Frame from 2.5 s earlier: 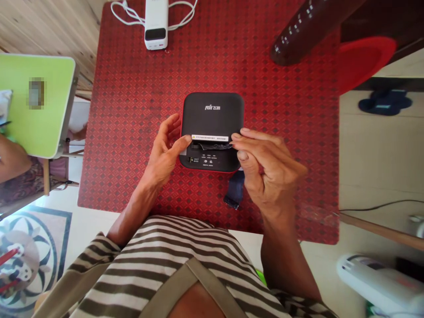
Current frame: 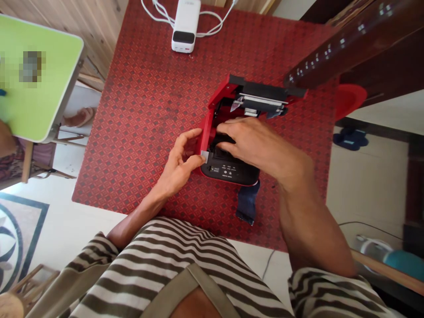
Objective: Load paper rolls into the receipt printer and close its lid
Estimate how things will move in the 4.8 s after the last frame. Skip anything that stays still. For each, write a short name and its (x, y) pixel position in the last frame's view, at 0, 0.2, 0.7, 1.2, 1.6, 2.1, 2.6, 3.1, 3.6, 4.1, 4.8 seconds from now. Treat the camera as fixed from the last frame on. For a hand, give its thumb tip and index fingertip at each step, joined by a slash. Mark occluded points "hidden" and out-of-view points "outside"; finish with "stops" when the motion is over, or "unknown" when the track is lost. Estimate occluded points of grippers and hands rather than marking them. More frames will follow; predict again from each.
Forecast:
black paper roll with crumpled tail: (225, 140) (229, 140) (314, 145) (271, 145) (267, 147) stops
black paper roll with smooth tail: (252, 186) (252, 186) (252, 186) (252, 186) (252, 186) (258, 181) (326, 185) (286, 161) (237, 139) (228, 138) (234, 140)
left hand: (203, 159)/(202, 133) (202, 158)/(202, 133) (202, 156)/(200, 131) (197, 154)/(196, 129) (197, 155)/(198, 128) (198, 156)/(198, 128) (201, 150)/(194, 126) (218, 174)/(239, 179) (213, 159)/(225, 161) (216, 152)/(222, 153) (221, 151)/(227, 154)
right hand: (218, 143)/(214, 143) (222, 144)/(216, 141) (300, 140)/(296, 136) (253, 146)/(263, 140) (251, 152)/(257, 137) (239, 182)/(237, 169) (294, 184)/(280, 165) (255, 163)/(243, 141) (233, 142)/(224, 142) (217, 134)/(218, 141) (282, 156)/(268, 146)

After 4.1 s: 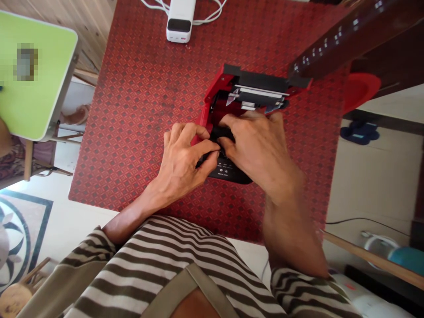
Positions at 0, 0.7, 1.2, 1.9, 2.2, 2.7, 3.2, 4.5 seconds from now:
black and red receipt printer: (233, 124) (233, 124) (233, 124) (234, 137) (232, 138) (231, 138) (226, 137) (229, 127)
black paper roll with smooth tail: (223, 134) (227, 137) (230, 138) (228, 143) hidden hidden hidden (223, 137)
left hand: (212, 149)/(219, 150) (217, 148)/(224, 151) (220, 157)/(227, 162) (214, 157)/(222, 163) (216, 157)/(223, 162) (209, 146)/(208, 113) (198, 138)/(191, 111) (200, 149)/(195, 122)
right hand: (214, 130)/(216, 137) (282, 153)/(267, 142) (301, 140)/(307, 114) (284, 132)/(268, 109) (255, 160)/(241, 144) (252, 163)/(236, 149) (250, 165)/(234, 150) (253, 178)/(256, 160)

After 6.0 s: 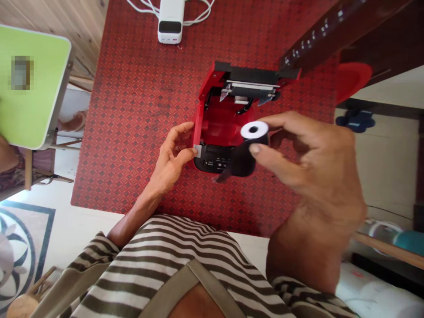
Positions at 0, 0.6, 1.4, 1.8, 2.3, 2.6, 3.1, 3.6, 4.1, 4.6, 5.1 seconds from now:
black paper roll with crumpled tail: (261, 135) (261, 135) (261, 135) (261, 135) (282, 138) (327, 158) (240, 130) (220, 129) (216, 129) (214, 127) (220, 126)
black paper roll with smooth tail: (254, 140) (282, 177) (259, 169) (258, 176) stops
left hand: (195, 151)/(193, 126) (193, 148)/(190, 123) (191, 149)/(189, 123) (191, 149)/(189, 123) (193, 150)/(189, 124) (198, 149)/(189, 118) (202, 158)/(226, 153) (206, 147)/(214, 145) (206, 143)/(212, 146) (207, 141)/(210, 147) (211, 142)/(219, 144)
right hand: (244, 145)/(240, 134) (276, 179)/(264, 171) (236, 173)/(240, 153) (265, 151)/(271, 139) (255, 143)/(264, 132) (285, 170)/(281, 138) (229, 140)/(227, 126) (228, 134)/(215, 134) (221, 131)/(214, 136) (218, 125)/(210, 132) (263, 125)/(241, 126)

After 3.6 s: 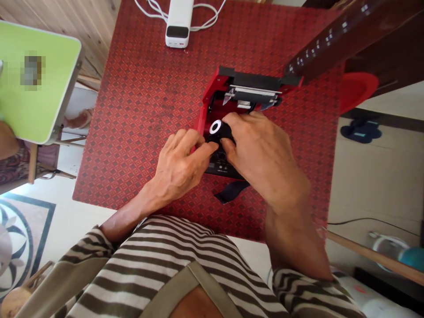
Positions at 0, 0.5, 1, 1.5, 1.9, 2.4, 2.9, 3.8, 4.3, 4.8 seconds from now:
black and red receipt printer: (231, 124) (231, 124) (231, 124) (231, 124) (231, 124) (231, 124) (231, 124) (232, 130) (232, 135) (229, 135)
left hand: (208, 148)/(216, 147) (208, 145)/(214, 148) (209, 143)/(212, 149) (213, 144)/(221, 147) (214, 147)/(230, 148) (216, 146)/(231, 147) (227, 151)/(240, 152) (226, 162)/(237, 166) (228, 161)/(239, 164) (229, 163)/(239, 152)
right hand: (231, 137)/(218, 136) (223, 134)/(216, 139) (221, 128)/(213, 134) (266, 129)/(243, 129) (249, 140)/(229, 133) (243, 145)/(224, 150) (252, 153)/(226, 154) (289, 119)/(306, 66) (273, 154)/(255, 141) (257, 161)/(245, 148)

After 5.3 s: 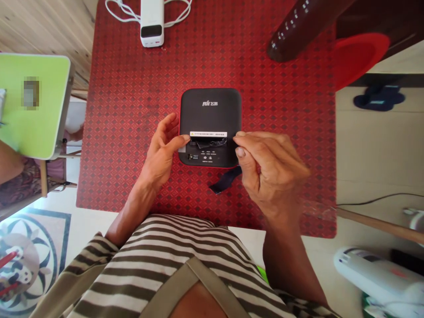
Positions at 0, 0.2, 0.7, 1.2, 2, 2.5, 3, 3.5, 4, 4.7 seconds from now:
black and red receipt printer: (211, 127) (210, 128) (210, 128) (211, 128) (212, 117) stops
black paper roll with crumpled tail: hidden hidden hidden hidden (203, 121) (205, 120) (205, 125) (289, 99) (245, 116) (245, 113)
black paper roll with smooth tail: (237, 170) (237, 170) (237, 170) (237, 170) (237, 170) (237, 170) (237, 170) (237, 170) (237, 170) (241, 160)
left hand: (183, 137)/(177, 114) (187, 138)/(177, 115) (184, 148)/(179, 119) (183, 148)/(178, 119) (186, 148)/(180, 122) (185, 147)/(181, 125) (185, 147)/(181, 125) stops
right hand: (236, 150)/(221, 140) (240, 153)/(232, 134) (253, 157)/(252, 142) (257, 158)/(255, 146) (214, 124)/(201, 122) (210, 123)/(200, 122) (213, 126)/(203, 125) (275, 108)/(293, 102) (236, 125)/(239, 114) (232, 166)/(235, 154)

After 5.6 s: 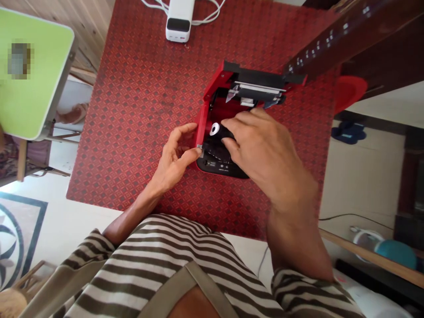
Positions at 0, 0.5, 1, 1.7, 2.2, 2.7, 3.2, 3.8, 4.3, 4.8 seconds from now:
black and red receipt printer: (229, 124) (229, 123) (230, 124) (234, 123) (235, 125) (236, 135) (235, 136) (229, 135) stops
black paper roll with smooth tail: (223, 132) (220, 129) (225, 130) (257, 132) (264, 135) hidden hidden hidden hidden hidden
left hand: (201, 149)/(197, 128) (200, 149)/(196, 128) (201, 149)/(196, 128) (220, 146)/(226, 136) (214, 150)/(222, 155) (218, 152)/(223, 156) (218, 144)/(215, 130) (205, 135)/(193, 115) (203, 147)/(197, 124) (203, 147)/(196, 122)
right hand: (227, 134)/(214, 139) (222, 131)/(213, 135) (230, 135)/(212, 128) (230, 141)/(218, 148) (288, 95)/(291, 52) (269, 143)/(242, 139) (258, 151)/(238, 145) (254, 158)/(238, 146) (252, 176)/(247, 161) (251, 174)/(239, 162)

